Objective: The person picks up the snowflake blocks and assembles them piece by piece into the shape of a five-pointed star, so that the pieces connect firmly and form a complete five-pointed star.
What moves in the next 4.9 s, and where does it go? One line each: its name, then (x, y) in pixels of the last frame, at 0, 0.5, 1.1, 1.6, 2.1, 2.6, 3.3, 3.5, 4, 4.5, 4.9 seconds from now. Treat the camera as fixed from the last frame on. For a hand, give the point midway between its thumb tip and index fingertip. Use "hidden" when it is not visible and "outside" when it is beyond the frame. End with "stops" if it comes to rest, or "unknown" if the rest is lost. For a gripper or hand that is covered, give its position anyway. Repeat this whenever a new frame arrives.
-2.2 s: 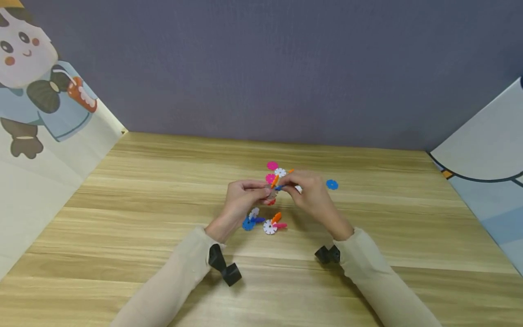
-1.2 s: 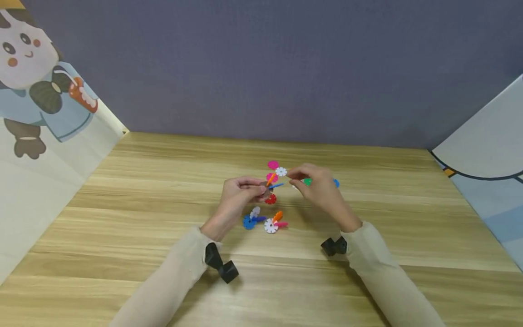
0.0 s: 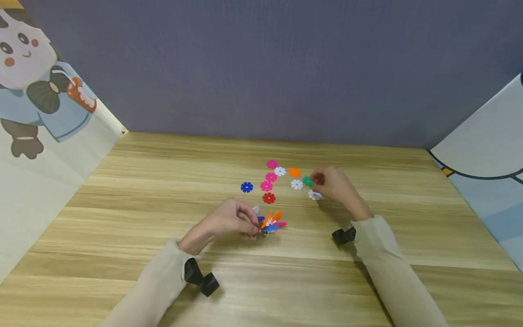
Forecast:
brown and orange snowflake block assembly: (264, 226) (265, 242) (263, 244) stops
light blue snowflake block: (271, 229) (273, 246) (271, 245) stops
dark blue snowflake block: (247, 187) (247, 187) (247, 187) (247, 187) (247, 187) (248, 187) (248, 188) (248, 190) (249, 191) (257, 188) (265, 188)
white snowflake block: (315, 194) (313, 194) (313, 195) (313, 195) (312, 194) (313, 193) (312, 193) (311, 192) (306, 190) (297, 183) (288, 181)
left hand: (258, 232) (259, 248) (257, 247) (252, 241) (243, 217) (249, 192) (250, 191) (250, 192) (250, 191) (259, 186) (267, 185)
right hand: (315, 186) (318, 194) (315, 197) (315, 197) (315, 197) (315, 195) (314, 194) (312, 193) (310, 189) (300, 184) (292, 182)

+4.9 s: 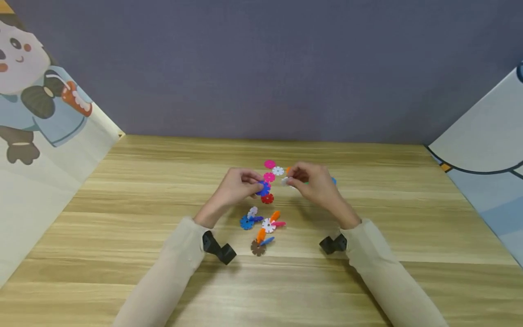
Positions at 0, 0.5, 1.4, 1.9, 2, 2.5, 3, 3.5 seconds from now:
white snowflake block: (286, 181) (279, 185) (273, 190) stops
right hand: (290, 181) (282, 185) (277, 189) stops

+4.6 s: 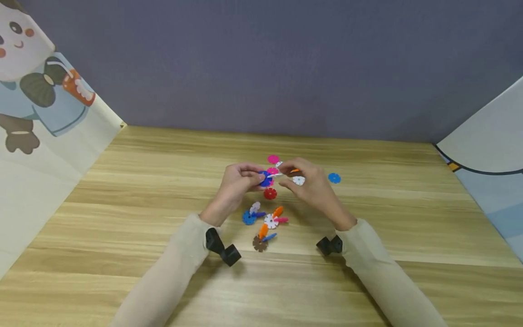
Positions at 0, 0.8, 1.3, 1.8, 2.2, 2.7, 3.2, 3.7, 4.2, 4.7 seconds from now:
white snowflake block: (275, 175) (263, 164) (264, 164) (265, 167) (267, 168) (271, 171) (275, 173) (274, 174) (273, 176) (267, 174)
red snowflake block: (270, 193) (270, 193) (272, 196) (282, 192) (285, 183) (284, 178) (281, 180) (277, 182) (277, 184) (272, 181)
right hand: (281, 177) (271, 195) (273, 197) (285, 190) (289, 182) (289, 178) (284, 179) (279, 181) (280, 185) (288, 179)

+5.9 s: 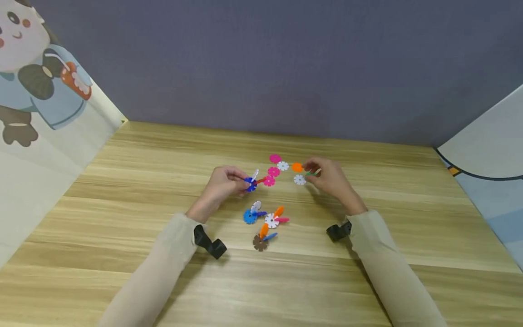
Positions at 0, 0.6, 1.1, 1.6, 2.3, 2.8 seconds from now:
dark blue snowflake block: (250, 184) (245, 198) stops
white snowflake block: (255, 174) (252, 192) (248, 191) stops
red snowflake block: (260, 181) (255, 199) (253, 199) stops
left hand: (250, 184) (245, 198) (241, 201) (239, 188) (271, 183) (265, 182)
right hand: (307, 172) (307, 174) (319, 164) (310, 170) (303, 181) (304, 185)

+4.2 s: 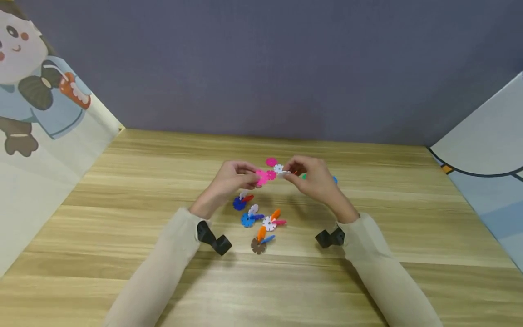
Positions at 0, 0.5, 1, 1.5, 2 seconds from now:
white snowflake block: (285, 172) (280, 175) (280, 176) (277, 176) (273, 175)

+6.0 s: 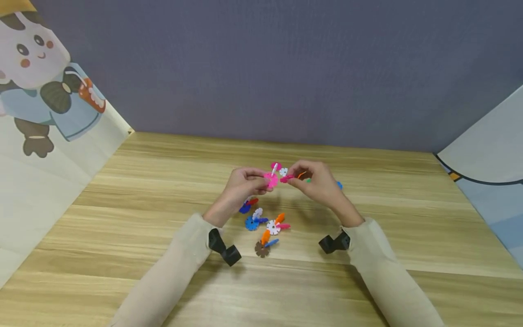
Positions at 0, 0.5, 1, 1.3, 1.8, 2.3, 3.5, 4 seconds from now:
pink snowflake block: (271, 181) (273, 183) (274, 187) (273, 187) (273, 186) (272, 194) (263, 189) (260, 183)
white snowflake block: (275, 170) (277, 172) (279, 175) (279, 175) (278, 174) (282, 188) (277, 191) (274, 186)
pink snowflake block: (287, 178) (285, 179) (283, 182) (282, 183) (284, 183) (283, 195) (276, 202) (271, 197)
left hand: (272, 178) (274, 180) (275, 183) (274, 184) (274, 183) (276, 191) (281, 192) (275, 185)
right hand: (290, 180) (289, 179) (287, 182) (284, 183) (293, 178) (291, 187) (285, 194) (289, 182)

